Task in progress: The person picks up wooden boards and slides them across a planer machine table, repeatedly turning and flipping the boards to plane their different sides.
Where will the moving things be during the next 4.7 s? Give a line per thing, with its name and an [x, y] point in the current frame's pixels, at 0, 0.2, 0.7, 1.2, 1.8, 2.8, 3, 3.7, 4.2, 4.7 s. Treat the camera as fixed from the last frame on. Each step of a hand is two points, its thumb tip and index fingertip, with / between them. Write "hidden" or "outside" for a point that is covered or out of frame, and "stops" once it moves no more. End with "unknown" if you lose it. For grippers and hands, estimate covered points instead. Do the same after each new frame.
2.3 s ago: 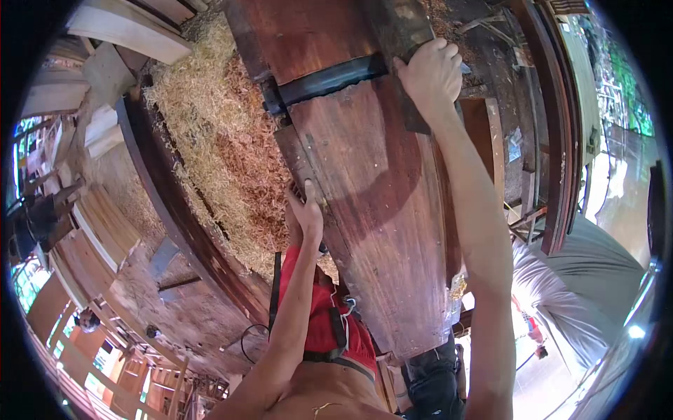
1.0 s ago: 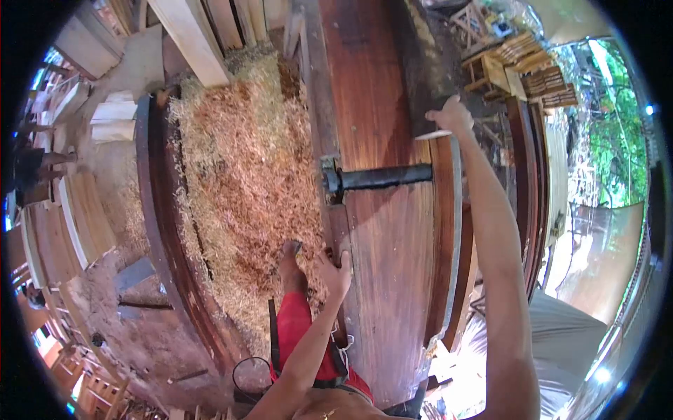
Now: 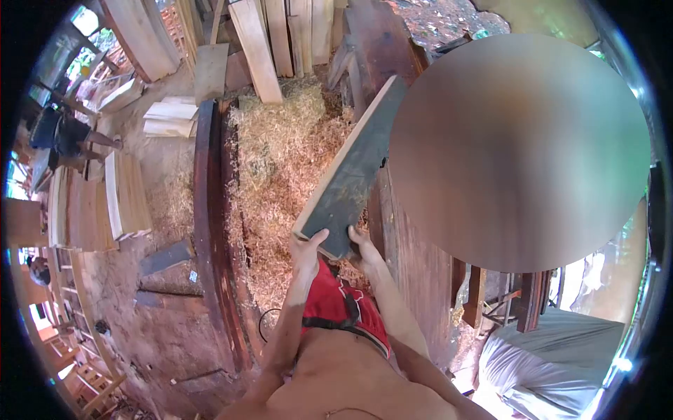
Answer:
dark wooden board with pale, uneven edge: [352, 168] [335, 182] [208, 243] [169, 321] [136, 328] [167, 302] stops
wide dark gray wooden board: [165, 257] [165, 257] [165, 257] [165, 257] [165, 257] [165, 257] [165, 257] [150, 259] [138, 262] [180, 330]
left hand: [326, 231]/[314, 218] [305, 245]/[285, 223] [202, 292]/[186, 271] [174, 338]/[180, 346] [167, 349]/[182, 351] [169, 257]/[174, 259] [192, 250]/[198, 249] [138, 264]/[144, 262] [168, 288]/[170, 285] [237, 336]/[219, 335]
right hand: [349, 226]/[342, 223] [343, 197]/[330, 201] [230, 239]/[227, 243] [181, 315]/[192, 326] [150, 328]/[161, 322] [155, 244]/[157, 245] [151, 245]/[154, 245] [135, 257]/[141, 258] [119, 285]/[122, 280] [106, 357]/[121, 375]

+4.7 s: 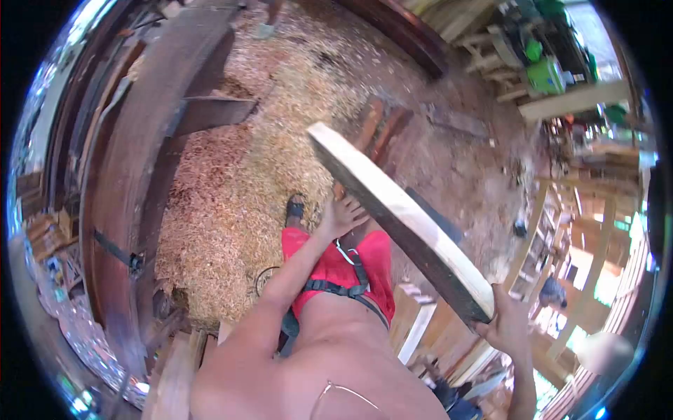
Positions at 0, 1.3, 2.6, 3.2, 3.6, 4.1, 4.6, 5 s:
wide dark gray wooden board: [405, 223] [154, 113] [110, 207] [106, 267] [108, 294] [110, 300] [114, 311] [106, 311]
left hand: [330, 187]/[358, 194] [153, 107]/[151, 134] [156, 143]/[166, 161] [150, 156]/[166, 169] [150, 155]/[166, 169] [151, 153]/[166, 168] [143, 297]/[148, 289] [121, 303]/[126, 298]
right hand: [477, 327]/[490, 289] [172, 40]/[172, 39] [132, 163]/[121, 180] [116, 252]/[109, 264] [116, 282]/[109, 291] [115, 293]/[101, 285] [115, 187]/[108, 174] [122, 174]/[112, 170]

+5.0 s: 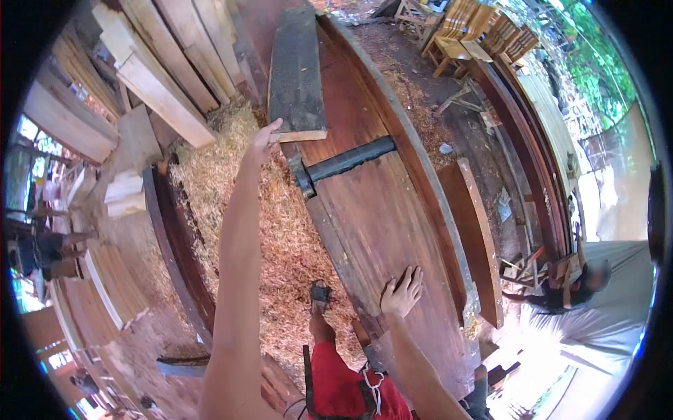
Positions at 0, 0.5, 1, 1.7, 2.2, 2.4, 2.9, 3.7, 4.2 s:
wide dark gray wooden board: [297, 73] [366, 185] [419, 296] [435, 330] [422, 282] [404, 246] [372, 177] [337, 118] [311, 85]
left hand: [279, 115]/[280, 127] [375, 275]/[360, 266] [406, 293]/[398, 283] [426, 287]/[421, 264] [406, 233]/[403, 207] [389, 192]/[382, 164] [320, 226]/[297, 221] [328, 245]/[317, 241] [271, 153]/[268, 157]
right hand: [394, 279]/[413, 267] [417, 257]/[413, 248] [460, 363]/[464, 348] [428, 382]/[436, 368] [417, 347]/[422, 332] [405, 319]/[410, 301] [372, 247]/[377, 221] [331, 164]/[337, 139] [323, 98]/[348, 98]

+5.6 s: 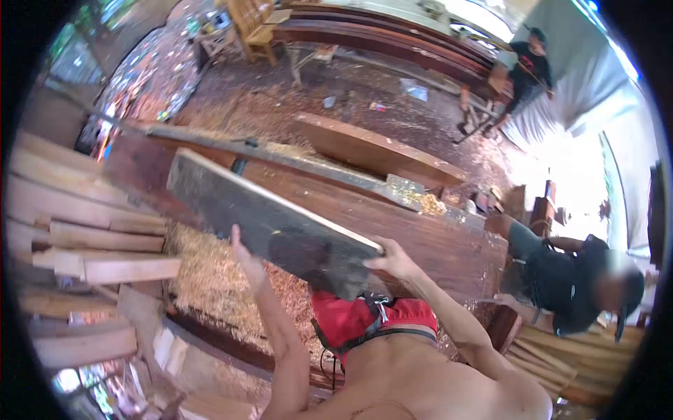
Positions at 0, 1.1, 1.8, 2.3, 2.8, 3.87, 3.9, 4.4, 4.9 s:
wide dark gray wooden board: [271, 223] [413, 258] [371, 241] [330, 228] [270, 210] [204, 197] [200, 196] [171, 190] [157, 208]
left hand: [236, 227]/[236, 221] [413, 258]/[414, 229] [335, 215]/[311, 206] [301, 205]/[275, 200] [242, 187]/[219, 184] [251, 250]/[251, 253] [251, 250]/[250, 253] [224, 263]/[228, 262] [165, 223]/[172, 224]
right hand: [361, 263]/[358, 239] [482, 279]/[488, 271] [430, 286]/[421, 267] [401, 267]/[387, 253] [332, 245]/[316, 232] [232, 219]/[219, 206] [227, 217]/[215, 205] [172, 195]/[172, 178] [170, 213]/[178, 206]

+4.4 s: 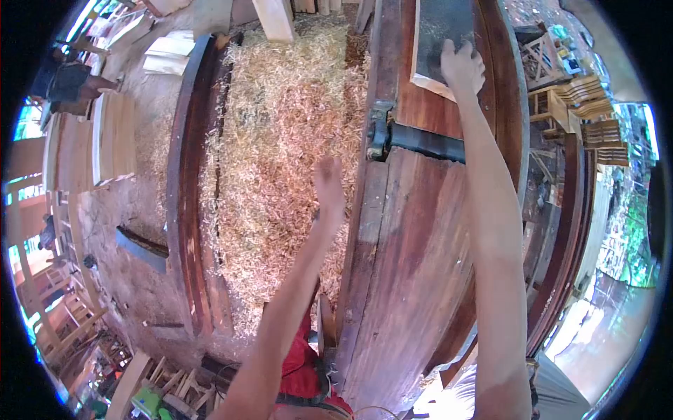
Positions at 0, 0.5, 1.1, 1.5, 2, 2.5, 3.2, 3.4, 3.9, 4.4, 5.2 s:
wide dark gray wooden board: [444, 37] [410, 11] [485, 203] [426, 315] [404, 357] [410, 349] [430, 292] [424, 261] [444, 239] [454, 177] [456, 120]
left hand: [333, 158]/[333, 159] [388, 27]/[378, 38] [436, 160]/[437, 173] [423, 319]/[415, 288] [455, 307]/[463, 270] [449, 295]/[464, 266] [470, 220]/[478, 179] unknown
right hand: [439, 41]/[462, 39] [409, 37]/[414, 48] [487, 328]/[490, 310] [402, 414]/[405, 398] [375, 412]/[388, 407] [369, 408]/[386, 401] [375, 369]/[393, 356] [377, 358]/[397, 343] [392, 326]/[414, 307] [405, 266]/[429, 239] [421, 155]/[444, 127]

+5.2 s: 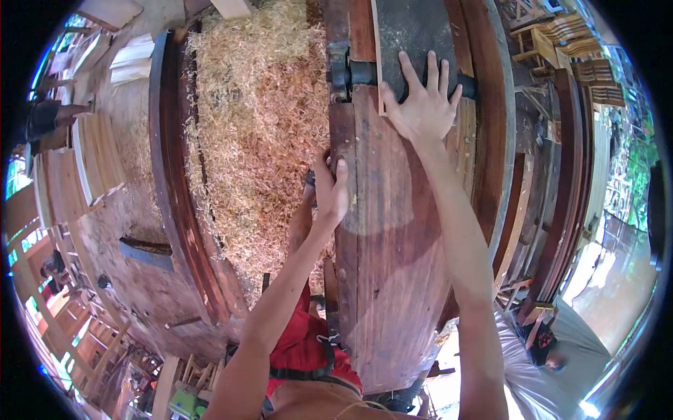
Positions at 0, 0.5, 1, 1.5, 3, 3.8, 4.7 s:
wide dark gray wooden board: [415, 42] outside outside hidden [416, 345] [420, 291] [425, 179]
left hand: [343, 158]/[329, 150] [324, 139]/[321, 138] outside/[323, 7] unknown
right hand: [384, 85]/[404, 52] [383, 4]/outside outside [549, 9]/[553, 21] [375, 402]/[372, 399] [380, 357]/[391, 347] [397, 280]/[408, 258]

